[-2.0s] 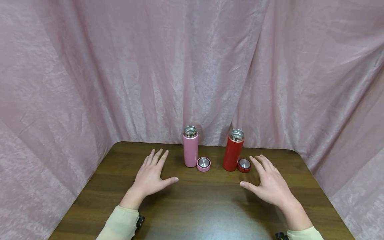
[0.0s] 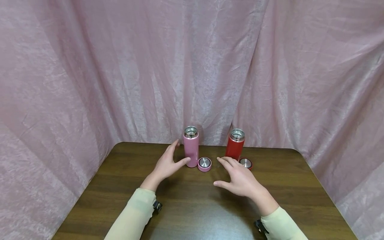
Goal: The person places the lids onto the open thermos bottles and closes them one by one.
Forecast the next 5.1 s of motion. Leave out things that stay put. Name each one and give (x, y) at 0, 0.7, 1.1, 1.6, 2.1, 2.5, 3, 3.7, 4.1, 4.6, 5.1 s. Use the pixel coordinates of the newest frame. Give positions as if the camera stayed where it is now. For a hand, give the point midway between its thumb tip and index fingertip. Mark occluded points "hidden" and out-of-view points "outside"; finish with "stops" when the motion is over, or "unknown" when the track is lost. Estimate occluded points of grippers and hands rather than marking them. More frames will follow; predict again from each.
left hand: (182, 148) (188, 144) (190, 143) (192, 143) (192, 142) (191, 142) (191, 142) (191, 142) (191, 142) (191, 142) (193, 145)
right hand: (214, 170) (207, 167) (204, 166) (200, 163) (199, 163) (198, 164) (197, 164) (198, 164) (199, 165) stops

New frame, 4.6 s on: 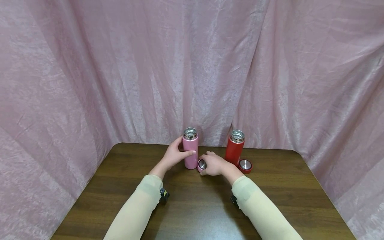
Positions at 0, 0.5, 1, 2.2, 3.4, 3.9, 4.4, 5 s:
pink thermos bottle: (191, 150) (192, 153) (195, 156) (208, 171) (212, 174) stops
pink lid with steel top: (202, 165) (205, 165) (210, 168) (225, 177) (236, 170) (236, 164) (235, 158) (234, 151)
left hand: (191, 143) (192, 146) (196, 149) (209, 165) (212, 170) stops
right hand: (199, 166) (201, 166) (205, 168) (220, 177) (229, 170) (229, 166) (228, 160) (227, 153)

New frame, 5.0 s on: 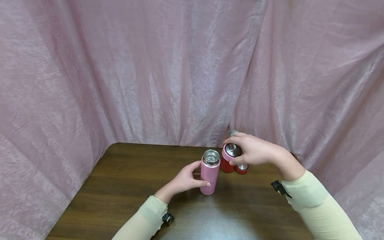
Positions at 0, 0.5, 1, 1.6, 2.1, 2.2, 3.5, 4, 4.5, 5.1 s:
pink lid with steel top: (232, 152) (227, 149) (222, 151) (216, 152) (213, 153) (213, 153) (211, 155) stops
right hand: (224, 154) (220, 152) (215, 153) (209, 155) (207, 155) (207, 155) (205, 157) (205, 157) (204, 157) (206, 155)

